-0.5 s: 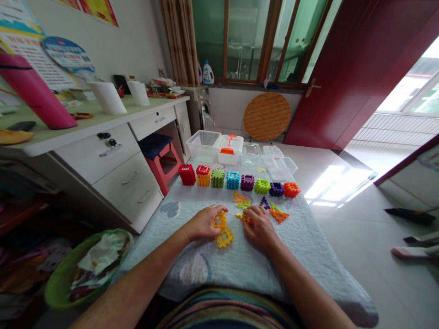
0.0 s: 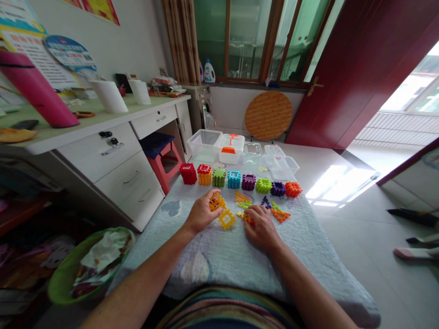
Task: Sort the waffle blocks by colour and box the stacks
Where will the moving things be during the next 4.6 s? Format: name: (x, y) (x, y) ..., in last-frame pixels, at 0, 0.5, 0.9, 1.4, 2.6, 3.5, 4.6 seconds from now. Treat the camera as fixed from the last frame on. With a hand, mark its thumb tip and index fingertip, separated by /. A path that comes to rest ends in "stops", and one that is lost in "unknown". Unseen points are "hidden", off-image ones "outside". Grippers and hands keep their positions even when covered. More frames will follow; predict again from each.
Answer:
red square waffle block: (204, 169) (204, 169) (204, 169) (204, 169) (193, 154) (188, 164) (186, 165)
yellow square waffle block: (227, 219) (218, 211) (218, 219) stops
yellow square waffle block: (216, 204) (212, 207) (208, 210) (204, 214) (206, 219) stops
left hand: (221, 209)/(221, 193) (215, 211)/(221, 206) (212, 217)/(219, 215) (205, 213)/(219, 201) (191, 164)/(198, 155) (190, 168)/(196, 157) (204, 230)/(211, 213)

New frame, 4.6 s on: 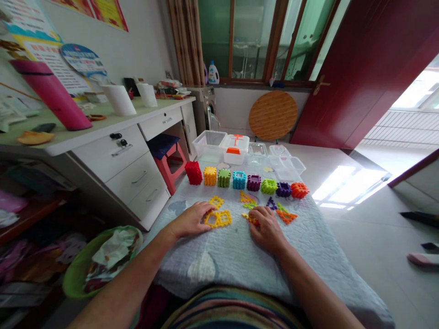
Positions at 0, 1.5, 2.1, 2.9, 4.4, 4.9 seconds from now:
yellow square waffle block: (216, 202) (216, 202) (216, 202) (217, 202) hidden (212, 169)
yellow square waffle block: (224, 218) (226, 216) (219, 225) (217, 201) hidden (212, 167)
yellow square waffle block: (211, 219) hidden (217, 224) (216, 199) hidden (210, 167)
left hand: (210, 229)/(217, 213) (224, 220)/(229, 216) (221, 235)/(227, 219) (214, 207)/(222, 199) unknown
right hand: (253, 223)/(247, 217) (260, 220)/(255, 205) (266, 211)/(266, 199) (263, 212)/(264, 200) stops

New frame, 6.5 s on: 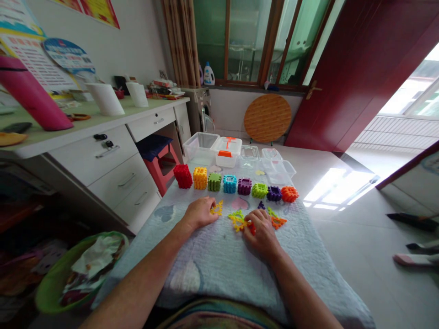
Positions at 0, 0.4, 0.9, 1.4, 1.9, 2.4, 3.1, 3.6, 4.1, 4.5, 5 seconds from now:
yellow triangle waffle block: (217, 209) (217, 220) (218, 220) (222, 220) (223, 217) (221, 218) (223, 219) (205, 178) (202, 167) stops
yellow triangle waffle block: (238, 225) (230, 219) (229, 222) (229, 236) (225, 249) (222, 220) (224, 221) (205, 180) (202, 169) stops
left hand: (215, 215)/(215, 209) (223, 224)/(223, 223) (216, 213)/(215, 212) (223, 238)/(231, 236) (229, 240)/(229, 242) (215, 222)/(222, 215) (217, 221)/(216, 219) (198, 185)/(197, 184) (196, 171)/(194, 170) (196, 172)/(193, 171) (203, 199)/(208, 200)
right hand: (247, 226)/(244, 225) (249, 222)/(247, 220) (245, 224)/(240, 220) (240, 225)/(233, 216) (249, 221)/(244, 212) stops

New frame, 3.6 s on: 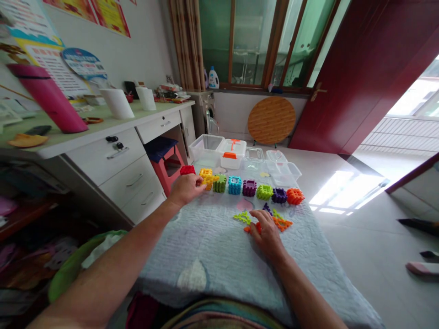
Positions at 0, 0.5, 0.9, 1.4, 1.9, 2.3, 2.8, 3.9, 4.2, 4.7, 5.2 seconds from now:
yellow triangle waffle block: (211, 179) (208, 169) stops
yellow triangle waffle block: (211, 181) (208, 170) (208, 171) (207, 171) hidden hidden hidden hidden hidden hidden hidden
lime green triangle waffle block: (243, 218) (243, 218) (243, 218) (243, 218) (243, 218) (243, 219) (236, 211) (235, 214) (234, 214) (233, 218) (235, 218)
lime green triangle waffle block: (277, 216) (277, 216) (277, 216) (277, 216) (277, 216) (275, 215) (277, 215) (261, 216) (262, 214) (253, 218) (252, 222)
orange triangle waffle block: (283, 224) (283, 224) (283, 224) (283, 224) (283, 224) (283, 224) (283, 224) (264, 226) (260, 227) (262, 223) (262, 223)
left hand: (205, 186)/(203, 185) (202, 172)/(200, 172) (202, 173)/(199, 172) (209, 199)/(214, 201) (238, 225)/(243, 215) (238, 222)/(239, 217) (228, 212)/(229, 212) (228, 216)/(234, 211) (231, 218)/(234, 212) (237, 229)/(236, 215) (233, 226)/(236, 214)
right hand: (253, 224)/(249, 214) (253, 224)/(248, 215) (254, 224)/(248, 216) (254, 224)/(249, 215) (279, 214)/(275, 205) (274, 216)/(268, 208) (278, 218)/(279, 208) (264, 214)/(264, 205) (264, 214)/(268, 207) (258, 216)/(259, 214) (258, 225)/(251, 217)

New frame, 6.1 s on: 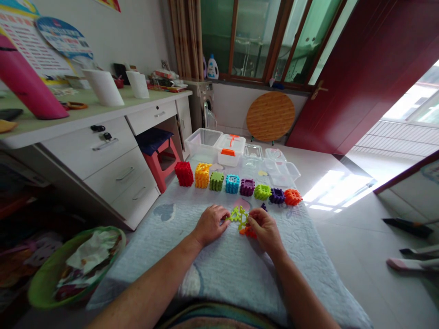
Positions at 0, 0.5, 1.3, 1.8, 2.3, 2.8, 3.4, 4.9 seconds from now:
lime green triangle waffle block: (235, 216) (233, 217) (233, 216) (233, 216) (233, 216) (232, 216) (232, 217) (266, 186)
lime green triangle waffle block: (243, 220) (237, 212) (236, 212) (235, 214) (234, 214) (233, 214) (233, 215) (266, 183)
left hand: (230, 222)/(229, 220) (235, 224)/(229, 220) (231, 222)/(229, 218) (231, 221)/(229, 218) (227, 221)/(227, 218) (227, 221)/(225, 221) (226, 219)/(226, 218) (222, 216)/(228, 213)
right hand: (247, 217)/(249, 218) (244, 217)/(242, 216) (242, 219)/(240, 219) (240, 220)/(238, 220) (246, 216)/(242, 214) (239, 209)/(232, 208) (240, 208)/(234, 210) (275, 192)/(273, 193)

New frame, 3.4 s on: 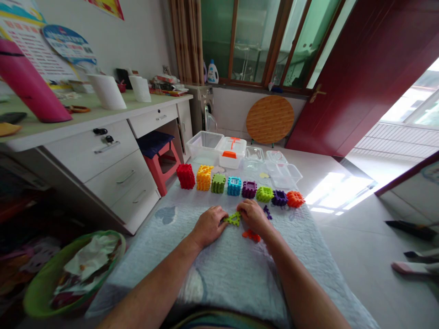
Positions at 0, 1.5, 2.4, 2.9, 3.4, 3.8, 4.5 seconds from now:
lime green triangle waffle block: (234, 219) (268, 188) (265, 191) stops
lime green triangle waffle block: (235, 218) (268, 185) (266, 189) stops
orange triangle waffle block: (273, 237) (273, 237) (268, 234) (269, 227) (266, 234) (258, 241) (256, 239)
left hand: (228, 222)/(228, 221) (224, 219)/(230, 215) (225, 219)/(229, 216) (227, 222)/(231, 218) (245, 240)/(247, 230) (247, 237)/(246, 235) (241, 230)/(243, 229)
right hand: (242, 211)/(236, 212) (277, 194)/(275, 195) (267, 235)/(267, 232) (264, 227)/(265, 221) (273, 215)/(271, 217) (261, 230)/(262, 230) (266, 242)/(260, 239)

